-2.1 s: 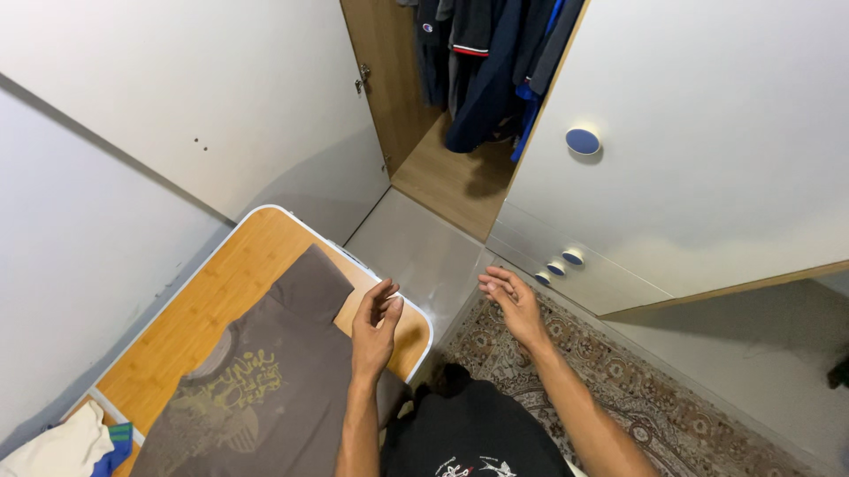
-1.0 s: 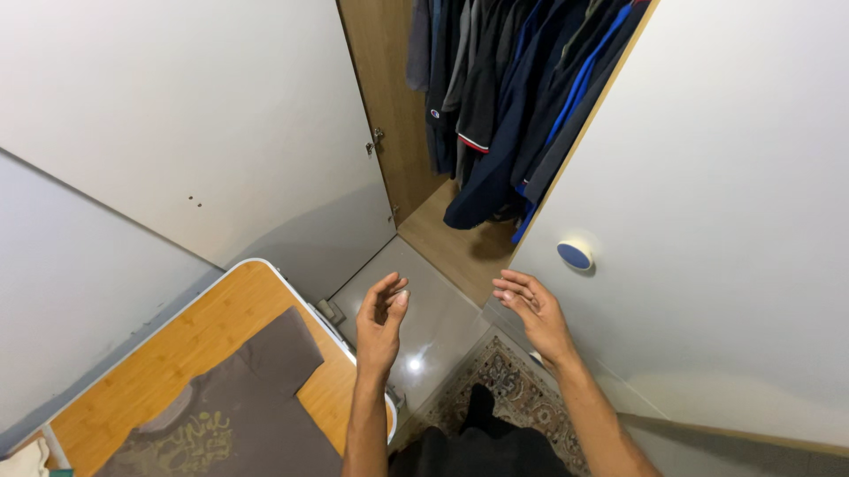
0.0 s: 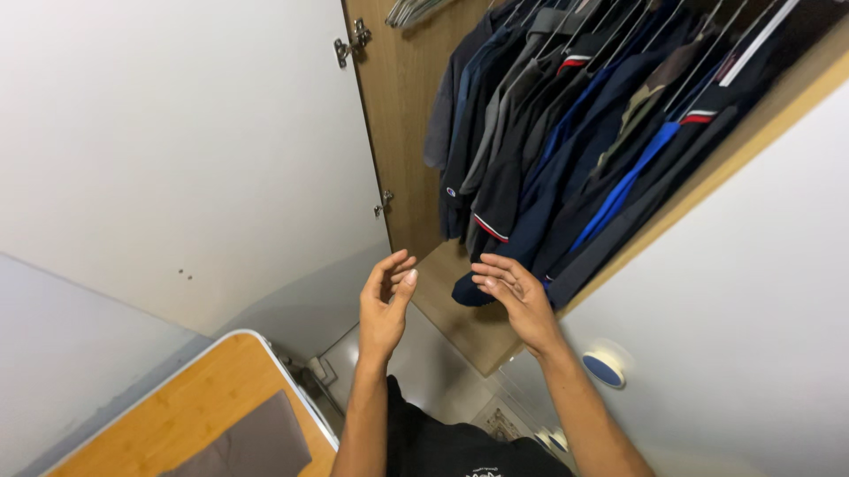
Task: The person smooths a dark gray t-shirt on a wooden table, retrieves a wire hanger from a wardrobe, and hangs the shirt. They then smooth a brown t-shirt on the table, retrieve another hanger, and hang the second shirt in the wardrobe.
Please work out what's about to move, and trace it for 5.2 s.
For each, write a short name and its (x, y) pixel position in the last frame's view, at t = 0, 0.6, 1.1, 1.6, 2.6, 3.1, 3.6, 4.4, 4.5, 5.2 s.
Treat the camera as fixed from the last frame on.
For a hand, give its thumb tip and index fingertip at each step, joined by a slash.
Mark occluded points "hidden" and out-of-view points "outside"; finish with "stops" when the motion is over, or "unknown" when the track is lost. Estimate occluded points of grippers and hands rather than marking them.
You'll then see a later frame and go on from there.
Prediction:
white wire hanger: hidden hidden hidden outside outside outside outside outside outside (493, 6)
left hand: (413, 274)/(405, 253) (406, 110)/(402, 96) outside outside outside outside outside outside outside (434, 28)/outside
right hand: (488, 277)/(481, 256) (468, 123)/(466, 105) outside outside outside outside outside outside outside (494, 48)/(487, 52)

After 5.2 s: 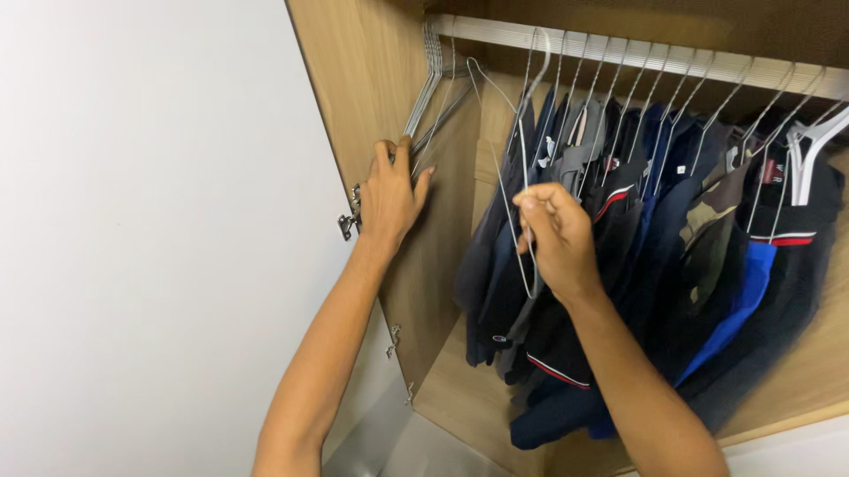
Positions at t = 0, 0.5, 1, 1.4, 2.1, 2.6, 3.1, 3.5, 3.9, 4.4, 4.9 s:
white wire hanger: (513, 152) (488, 289) outside outside outside outside outside outside outside outside outside
left hand: (430, 170)/(405, 139) (382, 300)/(358, 280) outside outside outside outside outside outside outside outside unknown
right hand: (526, 202)/(515, 205) (535, 340)/(525, 344) (439, 475)/(436, 476) outside outside outside outside outside outside outside outside

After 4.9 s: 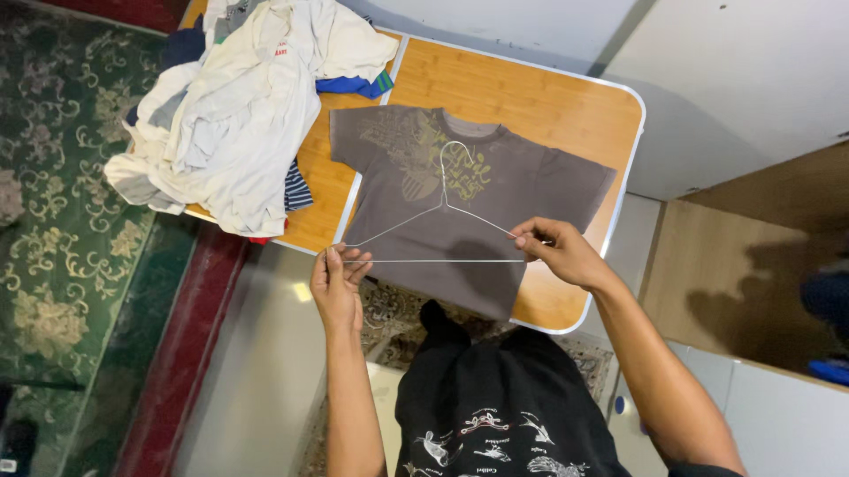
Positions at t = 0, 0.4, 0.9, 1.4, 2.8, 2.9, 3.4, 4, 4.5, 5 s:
white wire hanger: (443, 231) (428, 215) (457, 213) (464, 207) (406, 105) (407, 102) (412, 97) (453, 122) (494, 143) (479, 143)
gray-brown t-shirt with yellow print: (451, 205) (451, 205) (451, 205) (451, 205) (448, 208) (446, 202) (443, 205) (460, 207) (474, 218) (475, 223)
left hand: (331, 252)/(343, 246) (324, 234)/(339, 230) (409, 196)/(394, 176) (476, 181)/(476, 181) (402, 82)/(403, 85) (404, 78)/(405, 80) (413, 72)/(415, 70) (464, 97)/(466, 98) (504, 128)/(507, 123) (493, 120)/(498, 112)
right hand: (516, 238)/(512, 237) (528, 234)/(519, 236) (550, 231)/(541, 234) (556, 233)/(547, 237) (506, 123)/(510, 119) (505, 119)/(508, 115) (502, 126)/(503, 123) (508, 127)/(509, 125) (511, 129)/(512, 128) (537, 183)/(546, 173)

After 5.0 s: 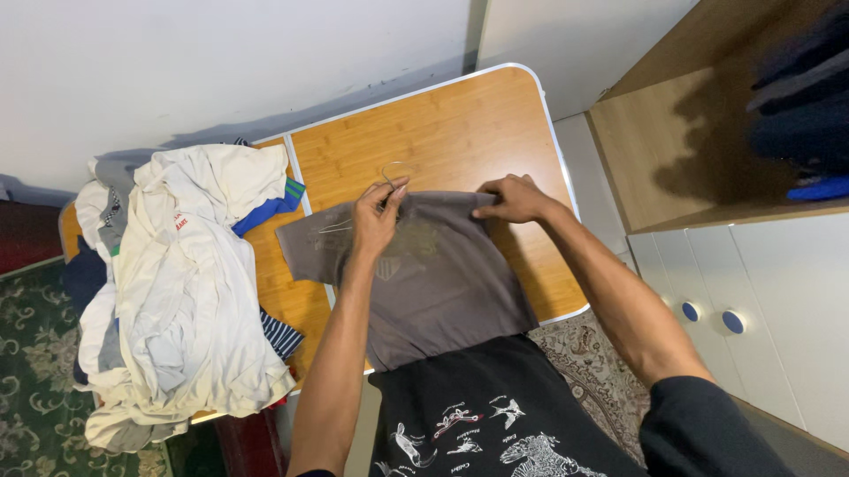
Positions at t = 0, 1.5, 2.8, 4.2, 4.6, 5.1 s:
white wire hanger: (402, 209) (423, 208) (425, 201) (405, 199) (360, 179) (326, 179)
gray-brown t-shirt with yellow print: (438, 276) (403, 279) (392, 271) (367, 276) (355, 271) (361, 270)
left hand: (403, 189)/(404, 177) (373, 207)/(374, 203) (336, 196)/(338, 197) (302, 205)/(304, 201) (299, 205)/(299, 200) (276, 198)/(276, 197)
right hand: (476, 215)/(479, 198) (418, 197)/(416, 195) (445, 188)/(433, 185) (405, 181)/(409, 185) (342, 173)/(352, 171) (389, 177)/(399, 178)

